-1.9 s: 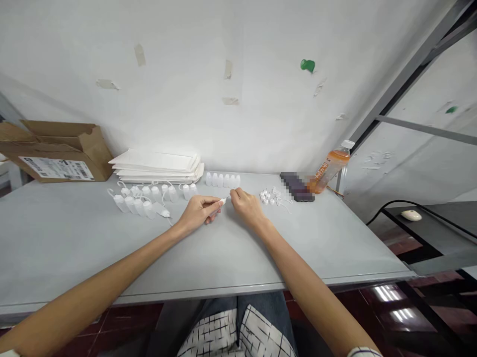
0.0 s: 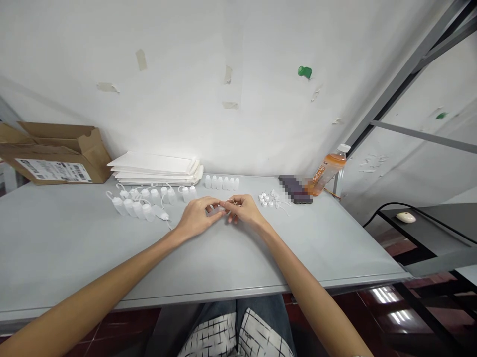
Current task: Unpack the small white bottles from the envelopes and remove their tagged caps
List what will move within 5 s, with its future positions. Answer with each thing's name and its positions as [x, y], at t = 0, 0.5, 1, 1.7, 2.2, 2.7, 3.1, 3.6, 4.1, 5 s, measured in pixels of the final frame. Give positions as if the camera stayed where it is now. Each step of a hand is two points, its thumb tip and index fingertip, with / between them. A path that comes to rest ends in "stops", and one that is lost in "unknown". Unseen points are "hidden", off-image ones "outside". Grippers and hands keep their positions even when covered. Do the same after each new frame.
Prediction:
right hand: [218, 203]/[225, 209] [220, 206]/[224, 211] [222, 205]/[226, 209] [226, 207]/[225, 207] [231, 209]/[227, 204] [226, 204]/[227, 208] [228, 208]/[227, 206] [231, 208]/[227, 206] [226, 203]/[229, 210] [228, 210]/[228, 207]

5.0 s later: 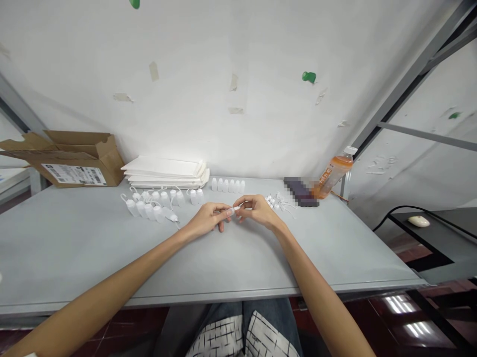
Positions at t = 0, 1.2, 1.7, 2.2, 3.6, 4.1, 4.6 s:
small white bottle cap: [236, 208] [249, 197] [271, 185] [278, 190] [275, 208] [273, 205] hidden
right hand: [234, 212]/[234, 209] [247, 199]/[247, 196] [272, 185]/[273, 191] [279, 191]/[276, 189] [280, 210]/[279, 211] [275, 206]/[279, 208] [247, 199]/[251, 210]

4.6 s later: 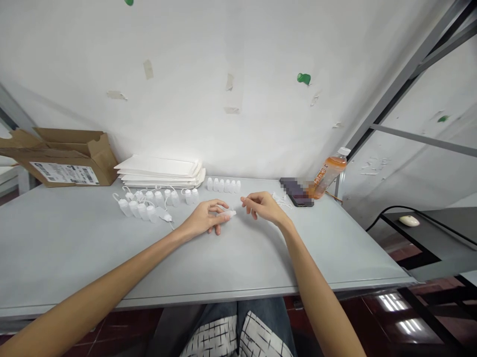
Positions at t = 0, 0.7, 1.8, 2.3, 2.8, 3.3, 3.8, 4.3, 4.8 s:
thin white tag loop: hidden [234, 204] [236, 200] [250, 200] [281, 195] [281, 199] [280, 198] hidden hidden
left hand: [233, 216]/[229, 209] [232, 213]/[224, 209] [231, 205]/[226, 208] [233, 213]/[228, 214] [229, 210]/[228, 210] [231, 214]/[229, 213] stops
right hand: [241, 198]/[245, 210] [233, 201]/[235, 209] [238, 191]/[238, 198] [250, 183]/[251, 192] [283, 183]/[280, 189] [280, 194]/[281, 195] [282, 195]/[284, 197] [285, 185]/[285, 187] [225, 208]/[227, 209]

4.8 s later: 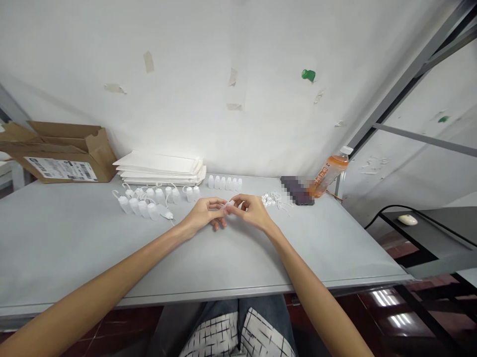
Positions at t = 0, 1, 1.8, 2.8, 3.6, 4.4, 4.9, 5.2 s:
small white plastic bottle: [229, 205] [246, 185] stops
small white plastic bottle: [162, 210] [162, 210] [162, 210] [162, 212] [166, 213] [225, 207] stops
small white bottle cap: [169, 215] [169, 215] [169, 215] [169, 216] hidden [232, 202] stops
left hand: [234, 211]/[231, 206] [229, 210]/[229, 214] [230, 211]/[230, 215] [163, 158]/[169, 160] [178, 165]/[182, 166] [225, 209]/[226, 204] stops
right hand: [228, 206]/[229, 207] [248, 193]/[246, 183] [245, 192]/[245, 180] [170, 219]/[178, 214] [177, 217]/[177, 219] [235, 197]/[237, 203] [232, 198]/[235, 205] [228, 200]/[236, 212]

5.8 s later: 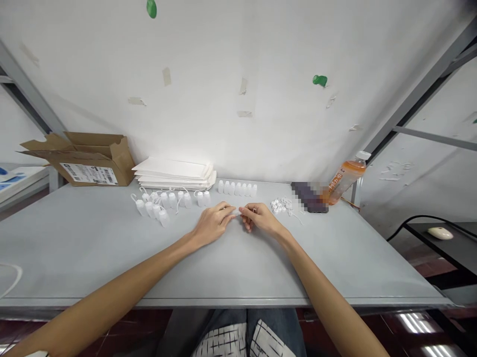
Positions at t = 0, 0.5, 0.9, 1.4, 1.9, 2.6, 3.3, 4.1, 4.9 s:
small white bottle cap: [241, 208] [241, 207] [241, 210] [242, 208] [241, 208] [239, 209] [238, 209] [249, 202] [284, 200]
right hand: [238, 207]/[244, 217] [241, 208]/[238, 210] [242, 210]/[240, 210] [241, 207]/[240, 202] [241, 208]/[239, 207] [240, 207]/[239, 211] [239, 209]/[239, 212] [247, 203]/[245, 201] [285, 202]/[284, 205]

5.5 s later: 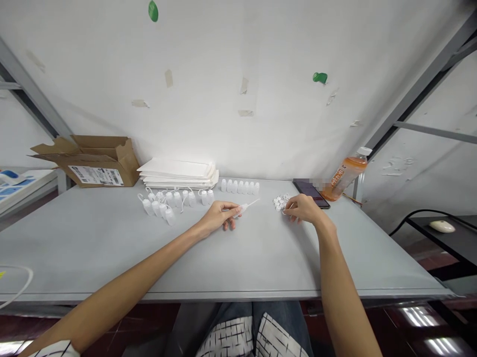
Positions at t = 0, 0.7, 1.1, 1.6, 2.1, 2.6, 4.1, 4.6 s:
thin white tag loop: [253, 202] [253, 203] [254, 203] [251, 207] [253, 206] [254, 205] [253, 214] [248, 212]
right hand: [287, 214]/[287, 214] [291, 212]/[289, 210] [262, 200]/[262, 202] [251, 206]/[251, 212] [253, 203]/[254, 209] [255, 202]/[256, 208] [249, 216]/[244, 219] [249, 215]/[249, 222]

